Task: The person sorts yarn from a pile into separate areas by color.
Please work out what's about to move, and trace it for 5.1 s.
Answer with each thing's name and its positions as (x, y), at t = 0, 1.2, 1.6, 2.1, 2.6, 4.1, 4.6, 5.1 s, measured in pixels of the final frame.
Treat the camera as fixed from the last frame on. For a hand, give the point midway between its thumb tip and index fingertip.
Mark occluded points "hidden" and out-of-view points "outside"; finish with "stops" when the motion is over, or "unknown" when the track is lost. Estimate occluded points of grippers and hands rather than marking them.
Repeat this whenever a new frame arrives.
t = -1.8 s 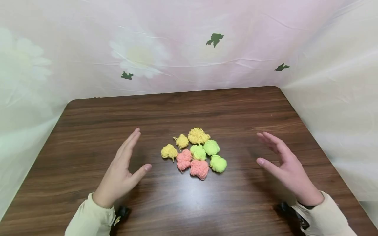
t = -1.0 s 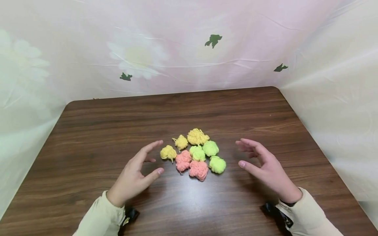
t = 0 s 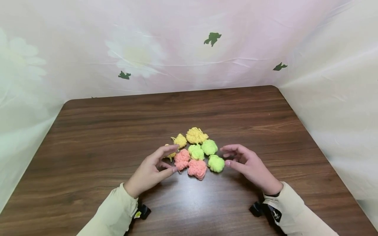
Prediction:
light green yarn ball: (216, 164) (216, 164) (215, 164) (216, 165) (220, 159) (236, 128) (241, 123) (249, 115)
left hand: (181, 160) (184, 164) stops
right hand: (227, 157) (221, 165) (218, 166) (219, 166) (222, 160) (240, 129) (245, 124) (253, 116)

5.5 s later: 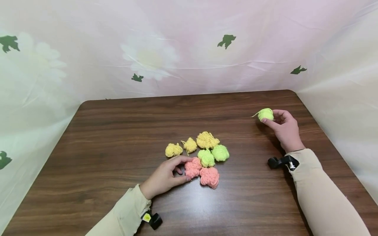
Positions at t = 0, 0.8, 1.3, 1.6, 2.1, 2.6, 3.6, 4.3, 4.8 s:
right hand: (272, 116) (273, 117) (273, 121) (269, 124) (261, 128) (250, 134) (226, 153) (223, 155) (228, 153)

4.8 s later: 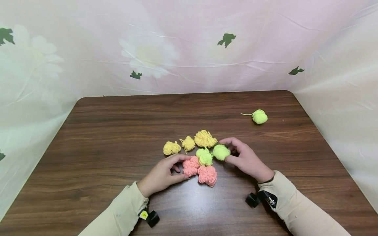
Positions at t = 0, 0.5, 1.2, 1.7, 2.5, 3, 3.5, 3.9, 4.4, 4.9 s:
light green yarn ball: (221, 152) (223, 152) (225, 149) (229, 144) (240, 136) (251, 132) (261, 130) (267, 128) (273, 126) (275, 121)
right hand: (226, 152) (227, 151) (229, 150) (233, 144) (244, 137) (256, 131) (267, 129) (273, 128) (279, 126) (279, 121)

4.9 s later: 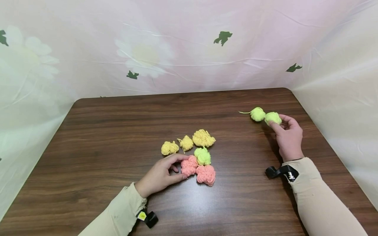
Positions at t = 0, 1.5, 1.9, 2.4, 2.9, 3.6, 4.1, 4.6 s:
right hand: (277, 119) (280, 112) (279, 111) (277, 111) (278, 112) (280, 113) (271, 115) (262, 118)

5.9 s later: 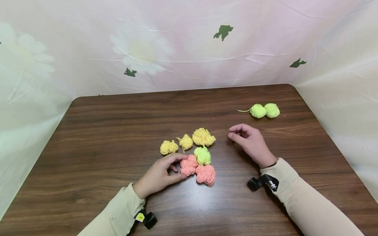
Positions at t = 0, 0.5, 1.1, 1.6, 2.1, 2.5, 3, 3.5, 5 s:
light green yarn ball: (203, 155) (203, 155) (203, 155) (203, 156) (205, 156) (211, 156) (218, 153) (225, 148) (255, 127)
right hand: (233, 134) (218, 147) (209, 153) (206, 158) (208, 159) (215, 158) (223, 155) (231, 148) (260, 127)

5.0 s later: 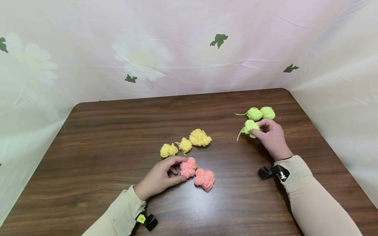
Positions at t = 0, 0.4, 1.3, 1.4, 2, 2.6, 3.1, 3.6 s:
light green yarn ball: (252, 128) (256, 125) (264, 122) (264, 122) (262, 124) stops
right hand: (257, 129) (262, 126) (269, 123) (269, 123) (268, 123) (273, 117) (255, 122) (229, 140)

